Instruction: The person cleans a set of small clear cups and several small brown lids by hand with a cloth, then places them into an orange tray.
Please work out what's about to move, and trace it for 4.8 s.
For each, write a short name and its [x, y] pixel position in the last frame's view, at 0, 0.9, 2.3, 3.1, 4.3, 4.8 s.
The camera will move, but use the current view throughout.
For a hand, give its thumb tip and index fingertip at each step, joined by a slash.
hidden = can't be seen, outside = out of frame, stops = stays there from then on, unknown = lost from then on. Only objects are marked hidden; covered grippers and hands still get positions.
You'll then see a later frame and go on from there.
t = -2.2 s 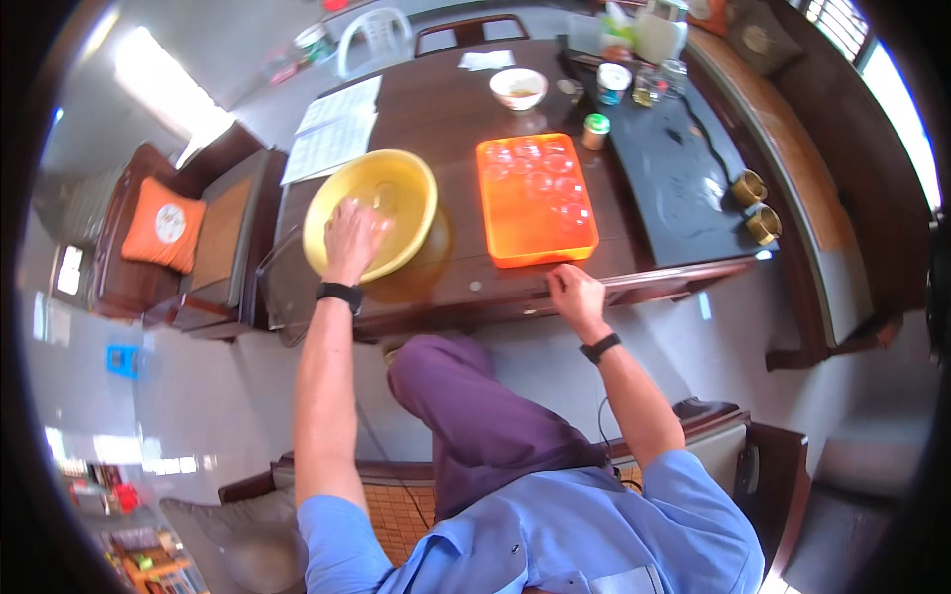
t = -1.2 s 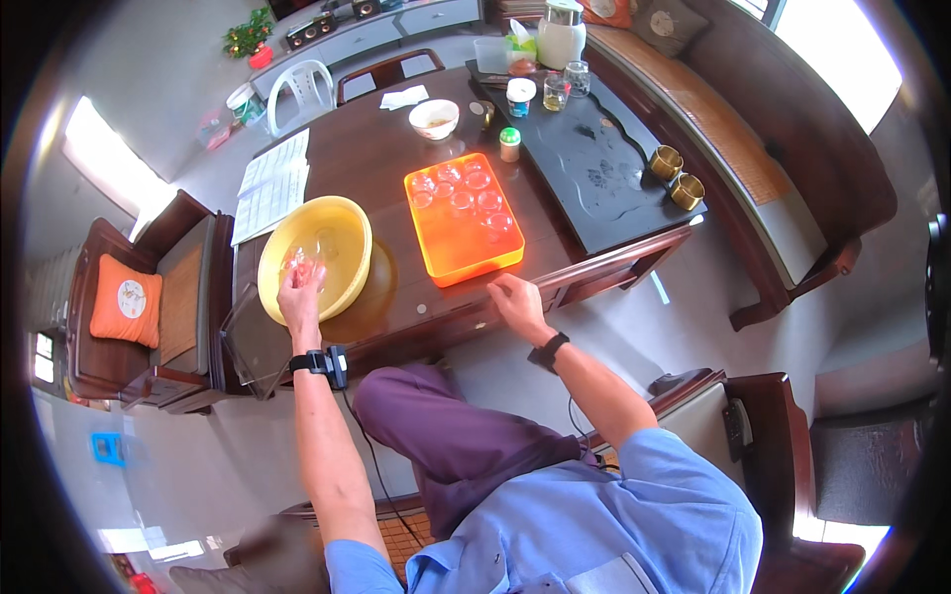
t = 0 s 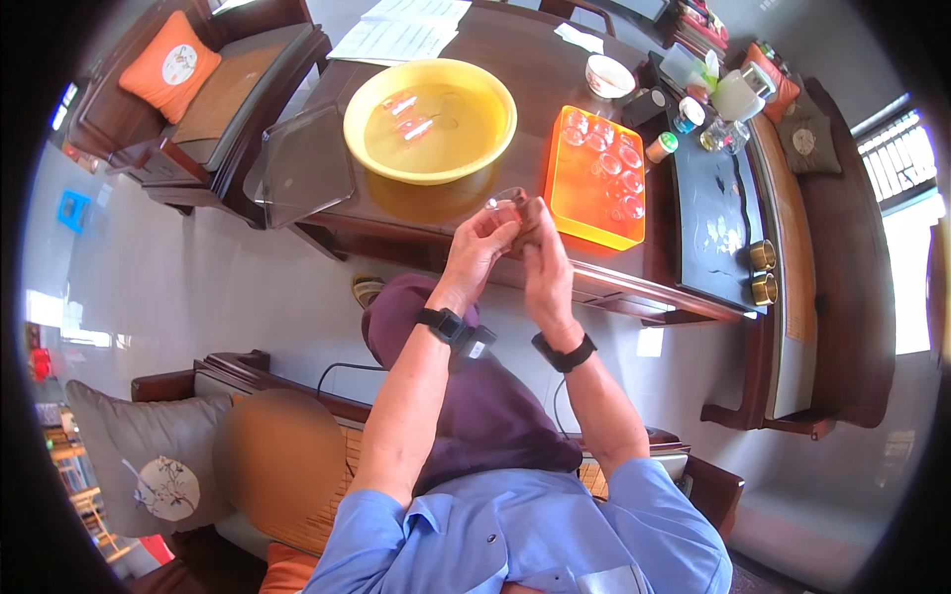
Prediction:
small clear cup with red print: [505, 212] [527, 220] [532, 220] [528, 224] [536, 237] [528, 229]
brown cloth: [525, 220] [571, 232] [586, 217] [543, 243] [552, 252] [548, 212]
left hand: [512, 221]/[516, 211] [553, 240]/[543, 211] [538, 214]/[544, 208] [512, 199]/[540, 219] [528, 212]/[538, 237] [508, 198]/[539, 216]
right hand: [527, 246]/[535, 206] [569, 221]/[561, 212] [609, 208]/[605, 190] [542, 258]/[544, 217] [535, 262]/[533, 243] [551, 254]/[551, 222]

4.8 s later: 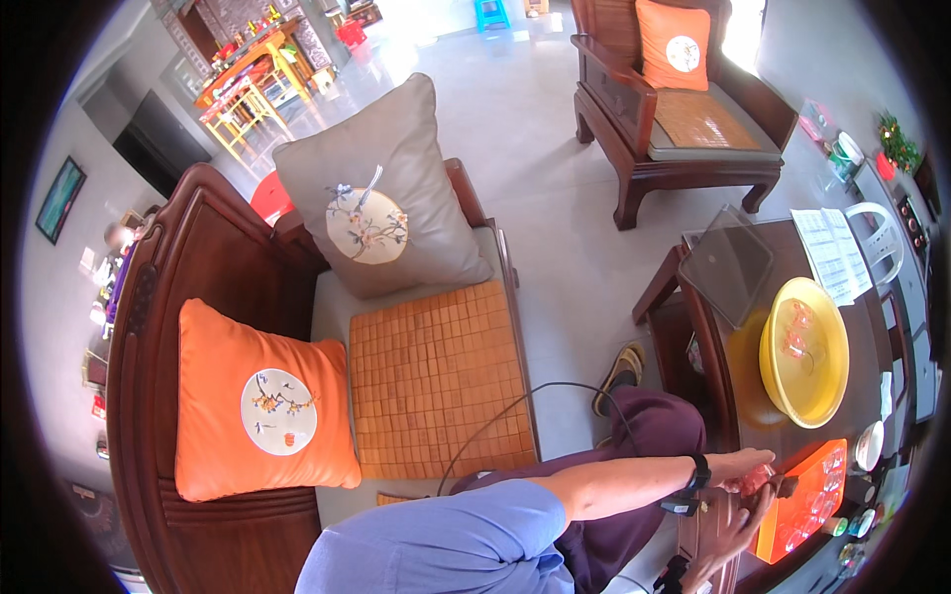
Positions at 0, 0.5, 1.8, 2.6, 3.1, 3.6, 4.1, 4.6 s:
brown cloth: [779, 489] [748, 501] [762, 512] [786, 490] [774, 480] [759, 504] [739, 516] [742, 516]
left hand: [773, 452]/[766, 481] [772, 485]/[773, 486] [758, 501]/[767, 493] [767, 472]/[770, 485] [766, 477]/[775, 475] [763, 472]/[764, 481] [755, 490]/[756, 493] [755, 488]/[755, 495]
right hand: [750, 510]/[771, 494] [757, 503]/[768, 501] [762, 512]/[772, 507] [748, 499]/[784, 491] [754, 486]/[781, 484] [745, 517]/[772, 506] [743, 512]/[755, 507] [750, 514]/[764, 516]

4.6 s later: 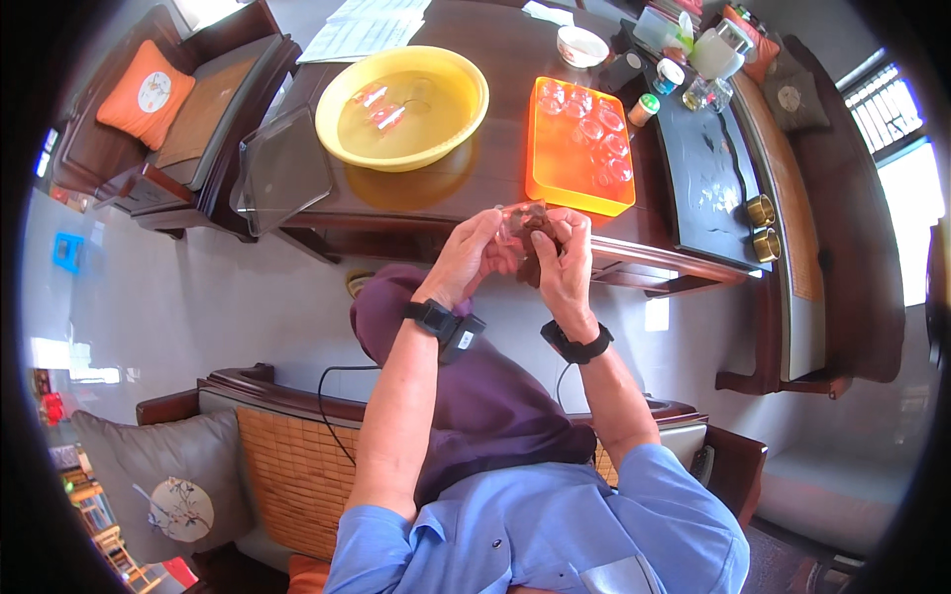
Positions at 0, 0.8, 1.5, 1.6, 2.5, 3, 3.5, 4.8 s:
small clear cup with red print: [519, 223] [521, 231] [522, 232] [523, 232] [483, 232] [494, 238] [506, 248] [516, 236]
brown cloth: [533, 242] [547, 243] [543, 254] [547, 252] [518, 226] [512, 239] [507, 266] [546, 239]
left hand: [503, 220]/[520, 216] [523, 236]/[524, 213] [528, 235]/[529, 215] [528, 233]/[528, 213] [474, 201]/[500, 212] [491, 206]/[513, 225] [502, 210]/[520, 231] [531, 252]/[527, 215]
right hand: [537, 231]/[550, 213] [551, 227]/[559, 207] [560, 223]/[560, 207] [567, 220]/[568, 204] [531, 256]/[525, 219] [532, 264]/[517, 240] [515, 284]/[498, 257] [548, 243]/[543, 230]

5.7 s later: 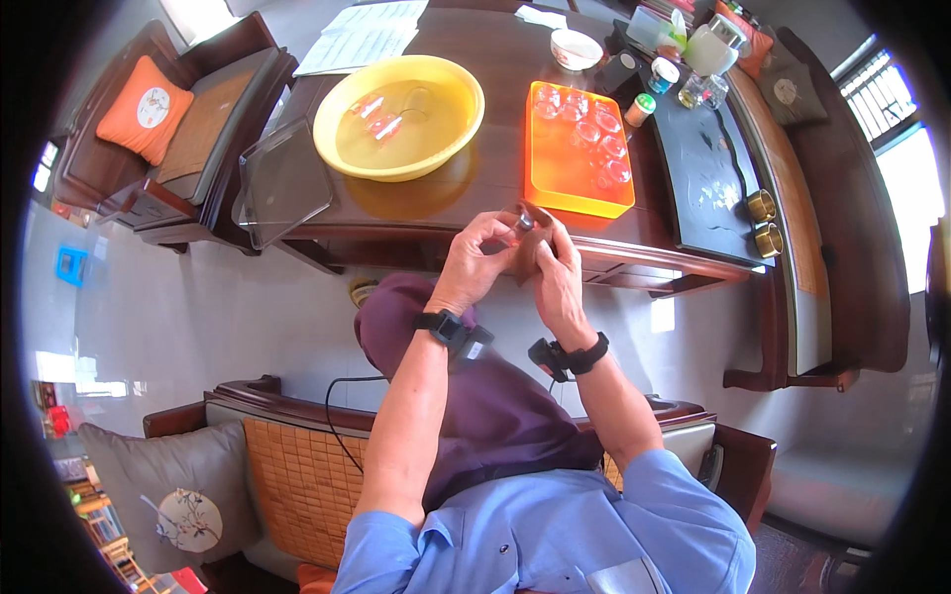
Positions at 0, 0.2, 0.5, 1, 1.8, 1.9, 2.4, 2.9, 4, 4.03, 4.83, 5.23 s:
small clear cup with red print: [516, 227] [517, 227] [506, 226] [501, 223] [491, 225] [495, 226] [505, 237] [514, 247] [506, 237] [507, 236] [501, 210] [511, 235]
brown cloth: [530, 242] [536, 240] [531, 225] [522, 215] [515, 229] [516, 227] [495, 228] [534, 244] [516, 220] [518, 225] [554, 244] [520, 218]
left hand: [521, 251]/[516, 239] [518, 244]/[517, 233] [519, 259]/[522, 243] [505, 232]/[511, 220] [481, 222]/[494, 221] [487, 223]/[501, 222] [483, 215]/[501, 228] [535, 266]/[531, 253] [517, 248]/[522, 226] [519, 249]/[524, 227] [495, 226]/[502, 201] [500, 229]/[516, 219]
right hand: [539, 237]/[529, 208] [546, 225]/[532, 230] [529, 233]/[521, 217] [523, 220]/[518, 199] [520, 229]/[510, 200] [525, 226]/[512, 207] [513, 248]/[500, 213] [537, 215]/[528, 233] [526, 235]/[517, 213] [529, 228]/[519, 209] [574, 229]/[569, 221] [536, 225]/[523, 201]

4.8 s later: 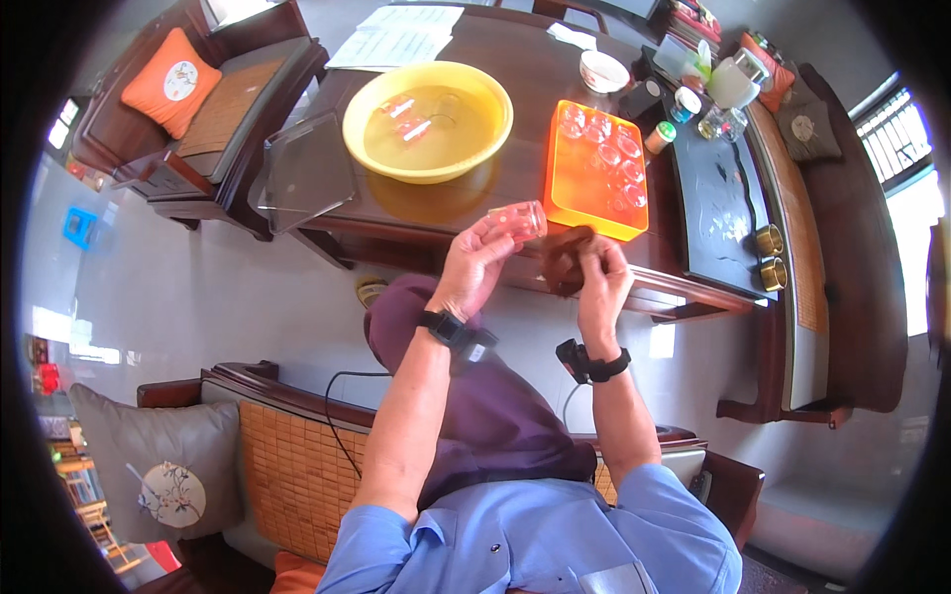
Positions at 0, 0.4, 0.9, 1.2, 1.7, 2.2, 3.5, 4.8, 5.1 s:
small clear cup with red print: [517, 223] [524, 248] [538, 257] [547, 263] [511, 233] [531, 247] [533, 275] [517, 266] [518, 255]
brown cloth: [565, 260] [534, 232] [513, 245] [549, 281] [546, 231] [546, 262] [548, 240] [517, 257] [545, 230]
left hand: [510, 237]/[518, 214] [515, 241]/[531, 232] [531, 269]/[539, 261] [544, 271]/[553, 267] [501, 223]/[520, 219] [531, 251]/[538, 239] [519, 256]/[529, 251] [539, 274]/[529, 238] [533, 272]/[526, 237]
right hand: [585, 247]/[580, 239] [549, 240]/[538, 216] [528, 247]/[521, 233] [559, 235]/[545, 249] [542, 261]/[542, 230] [555, 232]/[543, 221] [559, 254]/[550, 222] [533, 265]/[527, 244] [549, 226]/[544, 220]

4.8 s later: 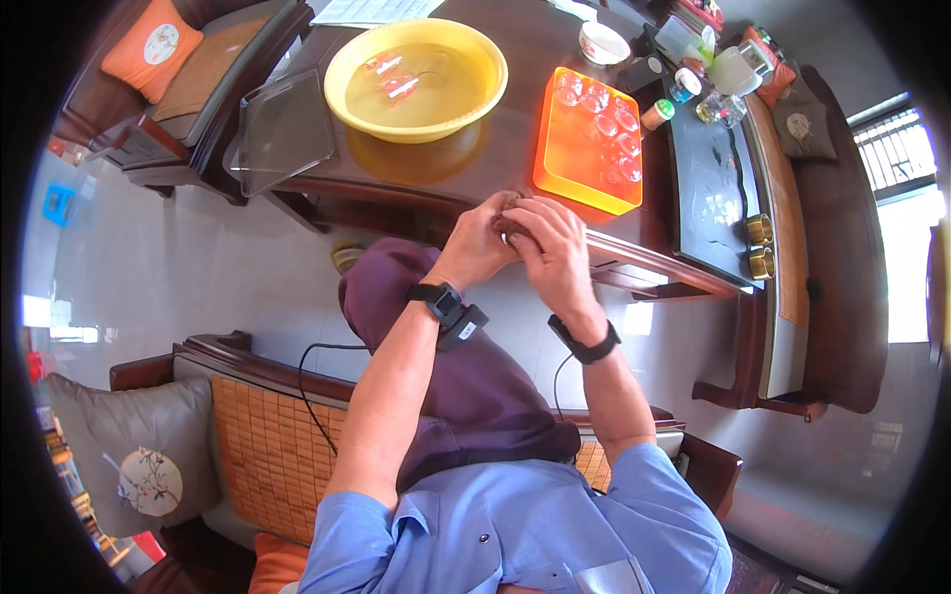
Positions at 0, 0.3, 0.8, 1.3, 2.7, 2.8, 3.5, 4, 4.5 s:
small clear cup with red print: [508, 233] [510, 222] [524, 217] [501, 228] [495, 195] [493, 196] [515, 226] [531, 218] [544, 222]
brown cloth: [510, 223] [540, 197] [551, 211] [512, 233] [572, 228] [574, 239] [511, 245] [560, 234] [591, 218]
left hand: [530, 243]/[522, 204] [525, 241]/[519, 203] [520, 207]/[523, 193] [490, 190]/[520, 208] [469, 169]/[502, 182] [464, 167]/[497, 183] [507, 199]/[518, 199] [527, 220]/[530, 193] [531, 232]/[533, 200]
right hand: [527, 233]/[521, 210] [545, 193]/[540, 186] [552, 210]/[546, 194] [511, 254]/[517, 222] [588, 231]/[576, 221] [593, 230]/[581, 223] [510, 267]/[501, 239] [545, 240]/[534, 228] [593, 209]/[572, 216]

